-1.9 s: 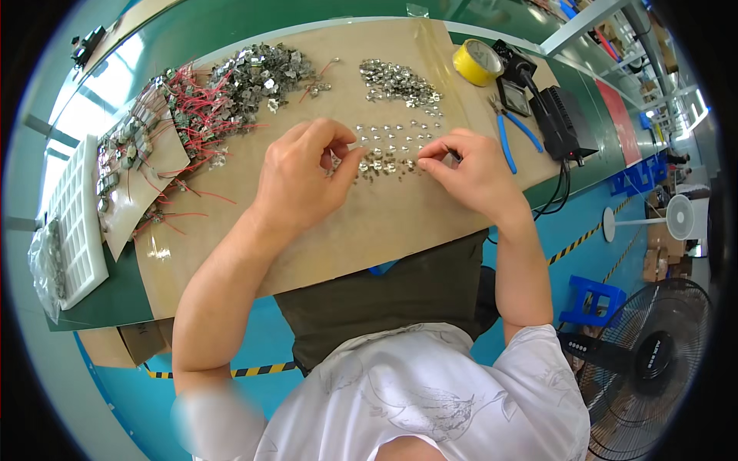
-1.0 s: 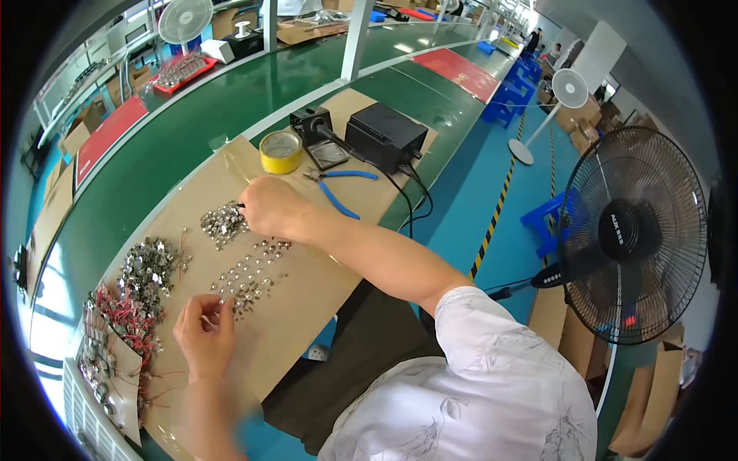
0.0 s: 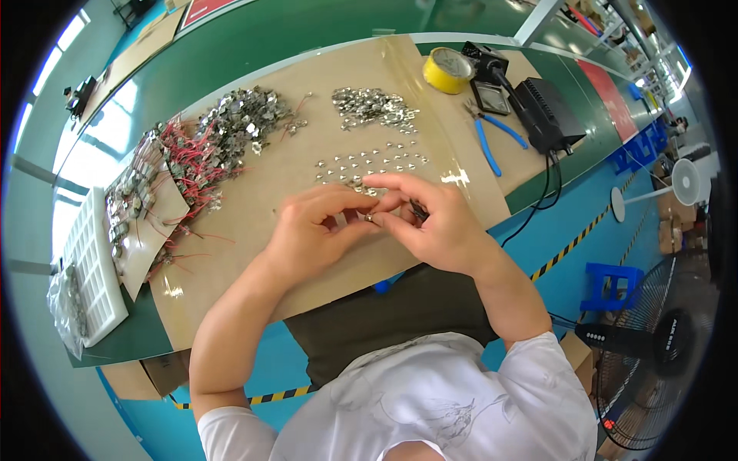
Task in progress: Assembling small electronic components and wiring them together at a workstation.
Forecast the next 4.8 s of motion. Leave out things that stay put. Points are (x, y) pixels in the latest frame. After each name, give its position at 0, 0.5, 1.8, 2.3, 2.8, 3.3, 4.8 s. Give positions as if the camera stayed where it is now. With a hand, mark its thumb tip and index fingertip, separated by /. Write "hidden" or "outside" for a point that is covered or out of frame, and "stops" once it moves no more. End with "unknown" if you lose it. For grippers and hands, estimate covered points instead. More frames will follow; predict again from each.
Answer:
black tweezers: (416, 210) (388, 210) (419, 228) (419, 230) (419, 230) (402, 238) (413, 197)
small silver metal clip: (369, 217) hidden (370, 233) (369, 235) (369, 235) (370, 234) (396, 181)
left hand: (369, 226)/(373, 200) (344, 223)/(345, 214) (355, 235)/(355, 231) (352, 235)/(354, 232) (352, 235)/(354, 231) (358, 238)/(364, 231) (353, 233)/(355, 230)
right hand: (383, 217)/(366, 180) (367, 226)/(366, 196) (399, 237)/(391, 224) (400, 238)/(391, 226) (399, 239)/(390, 225) (398, 248)/(384, 227) (411, 186)/(405, 177)

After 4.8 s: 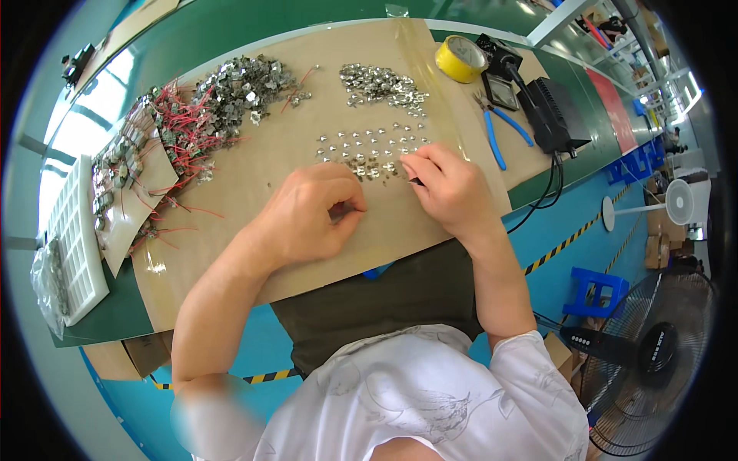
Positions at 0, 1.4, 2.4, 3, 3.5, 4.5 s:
black tweezers: (416, 181) (417, 205) (398, 209) (414, 204) (424, 199) (392, 201)
small silver metal clip: hidden (370, 213) (368, 213) (393, 204) (404, 194) (381, 204)
left hand: (352, 214)/(355, 210) (357, 214)/(364, 198) (350, 219)/(360, 212) (354, 218)/(362, 214) (358, 215)/(365, 205) (371, 210)/(375, 190)
right hand: (415, 170)/(411, 160) (390, 216)/(389, 207) (382, 223)/(382, 216) (405, 208)/(407, 199) (414, 198)/(420, 190) (401, 204)/(390, 189)

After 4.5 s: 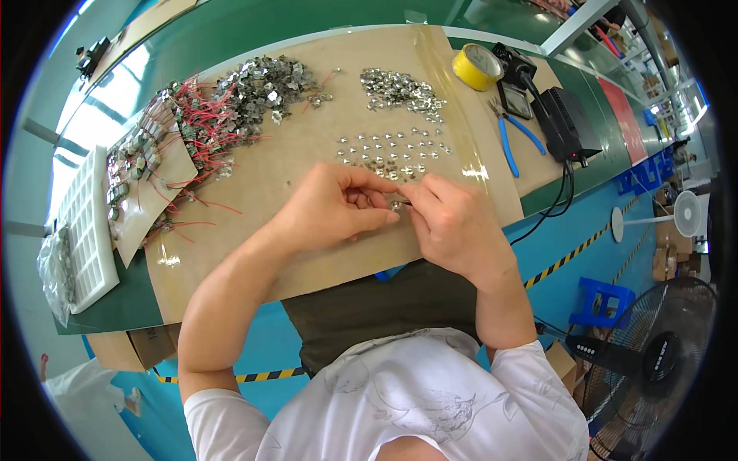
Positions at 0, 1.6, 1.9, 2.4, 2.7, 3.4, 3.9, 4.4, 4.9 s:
black tweezers: (408, 204) (451, 183) (463, 187) (444, 205) (434, 211) (432, 215) (411, 218) (416, 210) (423, 212)
small silver metal clip: (398, 206) (430, 169) (430, 170) hidden hidden hidden hidden hidden hidden
small silver metal clip: hidden hidden hidden (392, 205) (388, 214) (387, 216) (385, 217) (405, 208) (410, 205)
left hand: (388, 212)/(392, 193) (380, 199)/(389, 189) (382, 206)/(386, 198) (380, 213)/(386, 202) (376, 215)/(385, 199) (374, 215)/(382, 200) (368, 219)/(377, 211) (377, 217)/(381, 211) (376, 215)/(387, 206)
right hand: (417, 207)/(407, 193) (444, 175)/(437, 165) (454, 187)/(446, 173) (420, 210)/(414, 196) (411, 216)/(408, 204) (412, 219)/(406, 209) (408, 230)/(398, 212) (418, 217)/(419, 204) (418, 216)/(418, 202)

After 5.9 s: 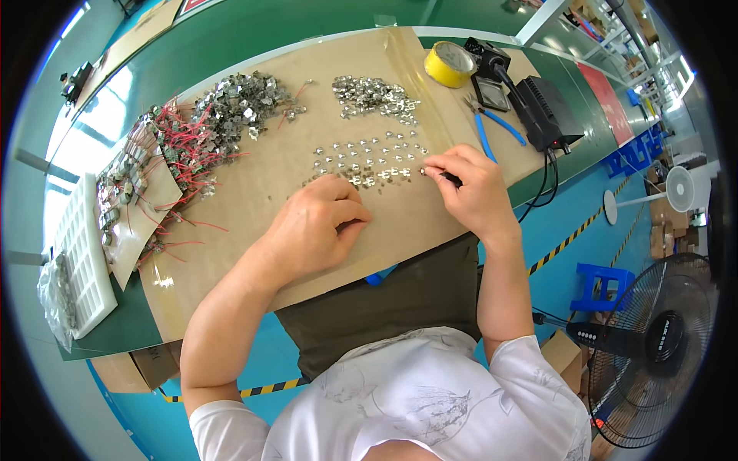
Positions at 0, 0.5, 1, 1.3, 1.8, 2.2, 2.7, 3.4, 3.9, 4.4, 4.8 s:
black tweezers: (451, 177) (419, 182) (419, 208) (414, 212) (413, 212) (406, 213) (403, 214) (379, 220) (453, 185) (454, 186) (410, 210)
small silver metal clip: hidden hidden (371, 213) (368, 218) (369, 217) (371, 218) (371, 216) (370, 212) (428, 172) (429, 169) (429, 165)
left hand: (358, 225)/(365, 220) (348, 224)/(353, 220) (359, 217)/(368, 198) (355, 219)/(365, 202) (355, 219)/(364, 202) (354, 221)/(363, 213) (356, 222)/(363, 214) (337, 198)/(344, 195) (344, 204)/(351, 201) (351, 221)/(352, 217) (354, 220)/(359, 206)
right hand: (430, 171)/(428, 163) (407, 191)/(410, 175) (399, 220)/(391, 208) (395, 221)/(385, 211) (394, 221)/(384, 210) (392, 224)/(381, 209) (392, 223)/(381, 208) (377, 219)/(378, 207) (432, 179)/(435, 172) (435, 184)/(429, 167) (386, 222)/(384, 208)

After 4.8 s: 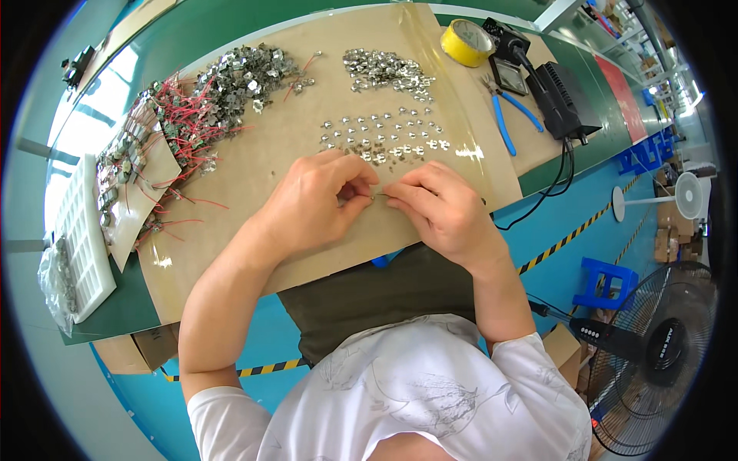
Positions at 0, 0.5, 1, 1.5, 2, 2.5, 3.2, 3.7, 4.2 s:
black tweezers: (422, 191) (423, 194) (422, 193) (421, 194) (393, 194) (423, 190) (388, 187) (362, 186) (381, 183)
small silver metal clip: (374, 196) (375, 196) hidden hidden hidden hidden hidden (342, 176) (341, 178)
right hand: (395, 203)/(394, 188) (395, 204)/(391, 191) (393, 204)/(392, 192) (393, 205)/(392, 193) (387, 211)/(384, 200) (390, 196)/(394, 188) (387, 204)/(386, 193) (356, 186)/(348, 173) (365, 186)/(363, 171)

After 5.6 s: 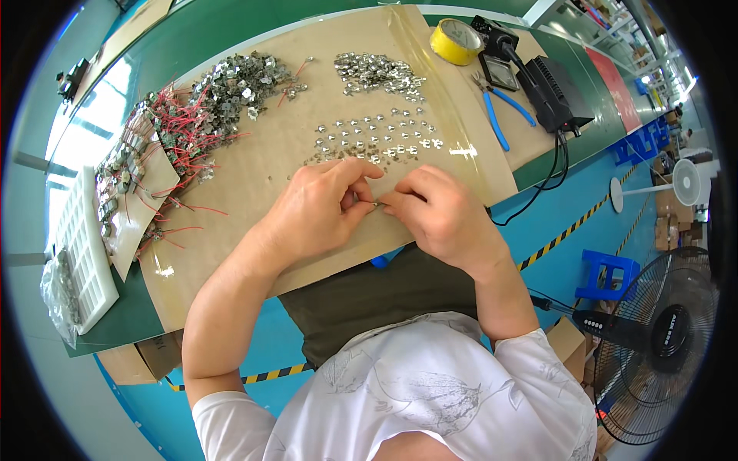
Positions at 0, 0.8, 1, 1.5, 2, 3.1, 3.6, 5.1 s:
black tweezers: (416, 197) (418, 197) (418, 196) (417, 198) (400, 199) (393, 190) (396, 197) (403, 198)
small silver metal clip: (376, 204) (376, 203) (376, 202) (376, 203) hidden (367, 205) (372, 192) (369, 184)
left hand: (363, 203)/(374, 178) (363, 202)/(374, 177) (363, 202)/(374, 177) (362, 204)/(373, 179) (354, 205)/(361, 180) (361, 208)/(364, 185) (358, 193)/(361, 153) (354, 181)/(354, 145)
right hand: (398, 210)/(392, 200) (397, 210)/(396, 197) (397, 210)/(396, 197) (397, 211)/(396, 198) (392, 218)/(390, 205) (387, 209)/(397, 209) (392, 209)/(390, 189) (379, 194)/(373, 178)

